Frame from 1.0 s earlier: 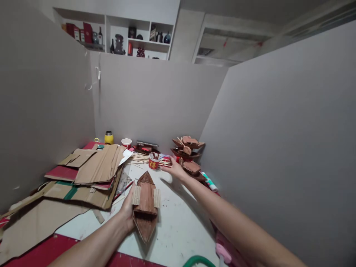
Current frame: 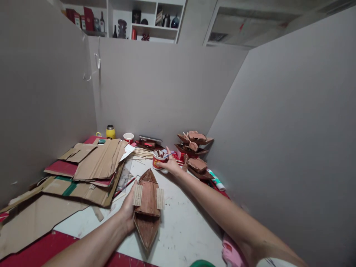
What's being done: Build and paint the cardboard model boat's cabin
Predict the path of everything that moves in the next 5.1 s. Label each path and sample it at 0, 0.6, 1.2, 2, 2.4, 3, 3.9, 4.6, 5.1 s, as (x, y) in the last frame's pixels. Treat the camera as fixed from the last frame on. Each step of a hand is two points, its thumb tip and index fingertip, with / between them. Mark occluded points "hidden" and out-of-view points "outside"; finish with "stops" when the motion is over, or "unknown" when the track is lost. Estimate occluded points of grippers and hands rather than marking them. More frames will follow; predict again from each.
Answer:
brown cardboard model boat: (148, 205) (148, 205) (147, 203) (149, 204) (149, 204) (152, 210) stops
red cup of brown paint: (160, 159) (173, 178) stops
thin blue paintbrush: (166, 156) (184, 176) (187, 179) (195, 170) (203, 174) (201, 198) (205, 207) (208, 208) (210, 216)
left hand: (139, 181)/(154, 191) (142, 183)/(154, 191) (141, 183)/(153, 191) (144, 184)/(156, 190) (145, 186)/(157, 192) (148, 189)/(161, 195) (149, 189)/(161, 196) (149, 188)/(162, 196) (149, 188)/(164, 197)
right hand: (158, 157)/(157, 153) (175, 186)/(177, 161) (181, 178)/(178, 173) (192, 167)/(190, 165) (206, 168)/(202, 171) (210, 193)/(203, 196) (211, 203)/(203, 206) (214, 203)/(207, 209) (215, 207)/(207, 215)

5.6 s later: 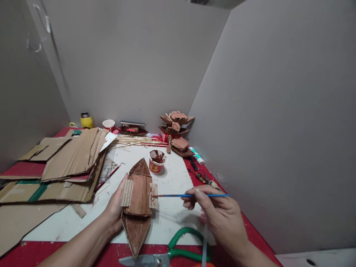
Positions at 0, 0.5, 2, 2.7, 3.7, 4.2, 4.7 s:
thin blue paintbrush: (191, 196) (191, 203) (195, 204) (195, 212) (197, 201) (200, 197) (198, 211)
right hand: (193, 188)/(186, 196) (193, 198)/(186, 204) (193, 201)/(188, 205) (195, 207)/(189, 212) (197, 198)/(192, 202) (199, 196)/(194, 195) (199, 206)/(193, 208)

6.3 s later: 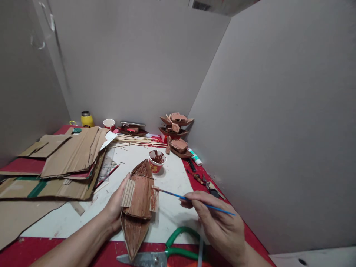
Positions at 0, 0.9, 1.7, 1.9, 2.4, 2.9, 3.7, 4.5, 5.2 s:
brown cardboard model boat: (139, 203) (137, 203) (136, 199) (135, 200) (133, 204) (132, 190) (131, 190) (134, 194) (137, 201)
thin blue paintbrush: (193, 201) (198, 206) (198, 213) (197, 206) (197, 203) (197, 160) (170, 153) (187, 179) (190, 183)
left hand: (132, 175)/(148, 182) (132, 175)/(148, 183) (131, 176)/(145, 182) (134, 180)/(145, 186) (136, 184)/(151, 191) (128, 181)/(137, 180) (126, 172)/(138, 178) (129, 174)/(142, 178) (135, 179)/(147, 182)
right hand: (193, 204)/(188, 197) (197, 208)/(191, 203) (201, 210)/(193, 211) (203, 202)/(194, 204) (209, 197)/(200, 199) (203, 157)/(197, 159) (168, 150)/(167, 148) (199, 173)/(198, 177) (201, 177)/(198, 180)

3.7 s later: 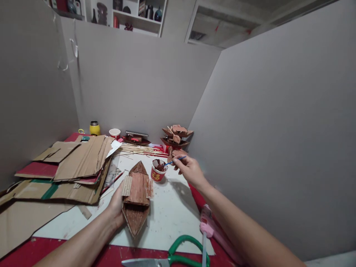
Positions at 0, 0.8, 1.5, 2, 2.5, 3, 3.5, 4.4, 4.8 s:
brown cardboard model boat: (137, 195) (140, 199) (143, 206) (142, 203) (144, 207) (142, 204) (144, 207) stops
thin blue paintbrush: (173, 162) (189, 186) (191, 189) (186, 198) (191, 192) (190, 204) (195, 195) (195, 200) (195, 199)
left hand: (133, 177)/(143, 184) (135, 180)/(147, 184) (140, 185)/(151, 188) (138, 183)/(151, 186) (138, 184)/(151, 188) (138, 183)/(148, 185) (138, 183)/(150, 187) (140, 182)/(154, 190) (140, 182)/(150, 188)
right hand: (171, 159)/(170, 157) (200, 180)/(199, 184) (201, 184)/(199, 187) (196, 189)/(193, 195) (201, 188)/(197, 191) (195, 197)/(191, 203) (205, 192)/(200, 194) (202, 196)/(198, 201) (203, 195)/(198, 199)

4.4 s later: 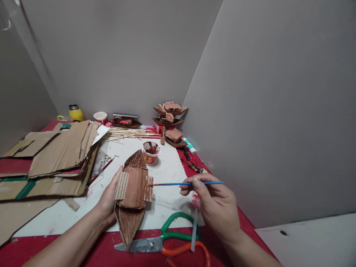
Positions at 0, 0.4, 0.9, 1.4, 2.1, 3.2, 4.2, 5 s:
brown cardboard model boat: (132, 194) (134, 196) (133, 195) (133, 195) (130, 191) hidden (129, 184) (130, 183)
thin blue paintbrush: (186, 184) (186, 182) (190, 181) (191, 188) (190, 188) (193, 183) (188, 189) (181, 192)
left hand: (127, 170)/(143, 175) (126, 170)/(140, 173) (126, 170)/(138, 173) stops
right hand: (193, 179)/(188, 184) (194, 178)/(189, 182) (195, 178)/(191, 180) (196, 187)/(194, 187) (197, 184)/(192, 188) (202, 180)/(196, 182) (197, 184)/(191, 187) (187, 194)/(179, 192)

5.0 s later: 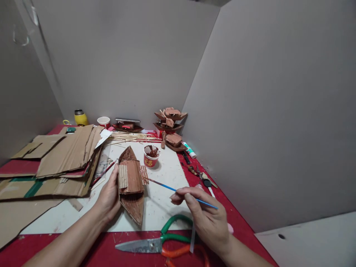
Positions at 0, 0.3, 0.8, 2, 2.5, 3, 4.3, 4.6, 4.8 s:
brown cardboard model boat: (131, 184) (130, 184) (128, 180) (142, 189) (144, 194) (143, 207) (133, 200) stops
thin blue paintbrush: (179, 193) (177, 199) (168, 200) (191, 179) (194, 177) (195, 170) (187, 201) (189, 193) (197, 177)
left hand: (121, 167)/(132, 165) (119, 166)/(131, 165) (115, 167)/(127, 163) (133, 186)/(143, 189) (128, 182)/(138, 184) (137, 187)/(146, 193) (132, 185)/(142, 195) unknown
right hand: (185, 195)/(177, 192) (181, 201)/(173, 200) (166, 223)/(166, 207) (184, 187)/(186, 181) (192, 183)/(189, 177) (196, 176)/(190, 170) (188, 201)/(184, 203) (188, 193)/(185, 196) (198, 175)/(193, 177)

